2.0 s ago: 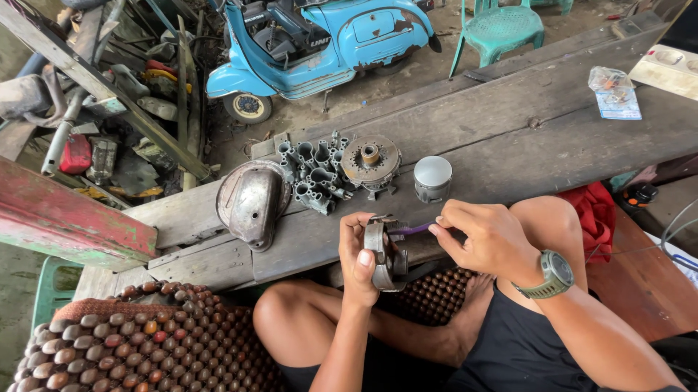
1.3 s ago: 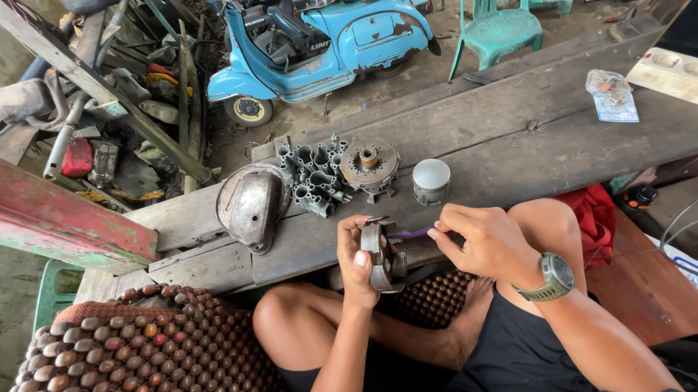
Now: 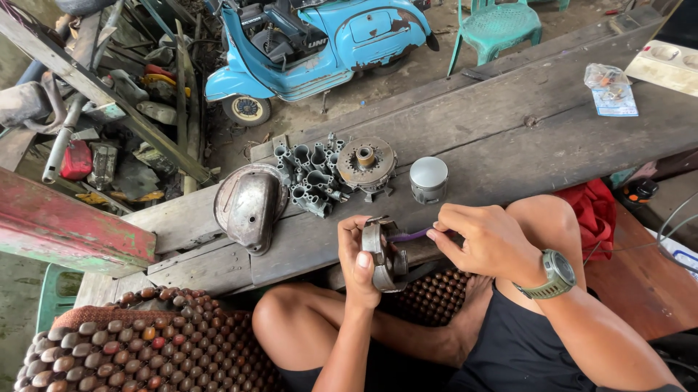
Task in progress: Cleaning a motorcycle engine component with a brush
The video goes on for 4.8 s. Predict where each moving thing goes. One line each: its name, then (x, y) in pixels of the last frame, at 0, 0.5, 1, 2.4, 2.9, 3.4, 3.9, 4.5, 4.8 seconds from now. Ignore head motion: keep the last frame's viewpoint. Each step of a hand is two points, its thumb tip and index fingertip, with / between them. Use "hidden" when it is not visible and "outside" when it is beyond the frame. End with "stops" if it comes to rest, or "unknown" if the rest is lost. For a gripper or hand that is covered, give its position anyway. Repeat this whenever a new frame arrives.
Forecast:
purple toothbrush: (426, 232) (426, 229) (426, 229) (431, 237) (430, 231) (429, 228) (432, 227) (437, 223) (439, 222)
left hand: (366, 254)/(369, 221) (365, 255)/(369, 221) (365, 256)/(368, 222) (370, 256)/(370, 221) (374, 260)/(374, 222) (369, 261)/(373, 222) (367, 254)/(374, 207) (354, 251)/(368, 203) (367, 253)/(358, 197)
right hand: (435, 229)/(451, 238) (434, 229)/(449, 238) (433, 229)/(448, 236) (436, 237)/(450, 240) (437, 231)/(448, 236) (438, 227)/(450, 235) (441, 226)/(450, 231) (441, 222)/(451, 225) (440, 222)/(444, 221)

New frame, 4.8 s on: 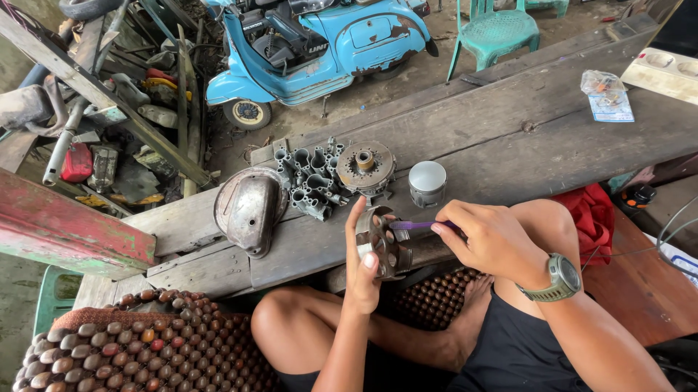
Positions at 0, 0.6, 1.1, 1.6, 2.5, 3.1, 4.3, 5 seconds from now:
left hand: (367, 255)/(358, 199) (370, 263)/(378, 206) (372, 260)/(383, 206) (367, 265)/(382, 202) (360, 262)/(383, 204) (369, 269)/(387, 209) (366, 275)/(381, 208) (363, 277)/(376, 207)
right hand: (439, 225)/(443, 223) (435, 225)/(445, 227) (432, 230)/(443, 226) (430, 229)/(431, 222) (418, 236)/(428, 232) (417, 242)/(430, 240) (424, 231)/(434, 230) (422, 239)/(424, 235)

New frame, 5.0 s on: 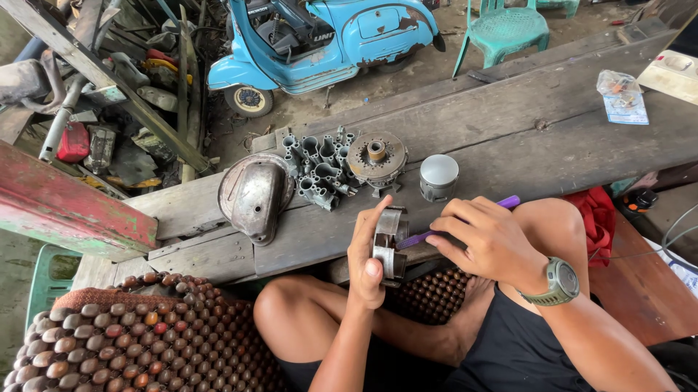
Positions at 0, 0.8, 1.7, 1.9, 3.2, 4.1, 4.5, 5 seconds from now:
right hand: (432, 233)/(434, 229) (439, 226)/(427, 220) (437, 230)/(419, 228) (438, 230)/(421, 230) (438, 231)/(424, 232) (436, 234)/(425, 239) (440, 230)/(426, 230) (435, 235)/(422, 235)

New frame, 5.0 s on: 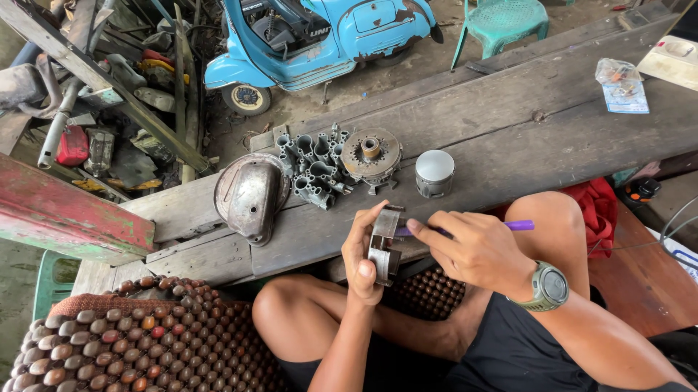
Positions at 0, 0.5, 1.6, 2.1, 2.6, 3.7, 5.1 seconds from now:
purple toothbrush: (462, 229) (461, 231) (450, 240) (447, 236) (446, 250) (450, 255) (457, 245)
left hand: (366, 268)/(384, 202) (367, 272)/(382, 204) (370, 266)/(373, 201) (354, 278)/(362, 203) (364, 282)/(364, 209) (367, 289)/(371, 215) (369, 290)/(374, 219)
right hand: (432, 231)/(418, 232) (426, 236)/(418, 237) (416, 249)/(416, 258) (415, 246)/(409, 246) (412, 251)/(411, 258) (412, 263)/(426, 274) (420, 249)/(436, 260)

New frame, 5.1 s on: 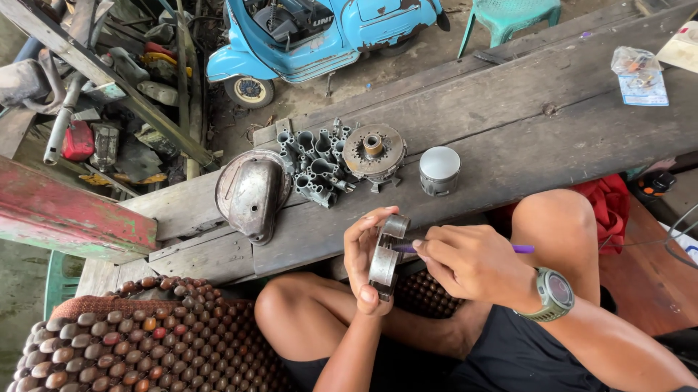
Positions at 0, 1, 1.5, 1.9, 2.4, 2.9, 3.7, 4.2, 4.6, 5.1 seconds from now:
right hand: (423, 252)/(438, 264) (416, 263)/(430, 274) (423, 253)/(436, 261) (416, 266)/(433, 274) (421, 254)/(435, 263) (418, 255)/(430, 264) (414, 265)/(426, 271) stops

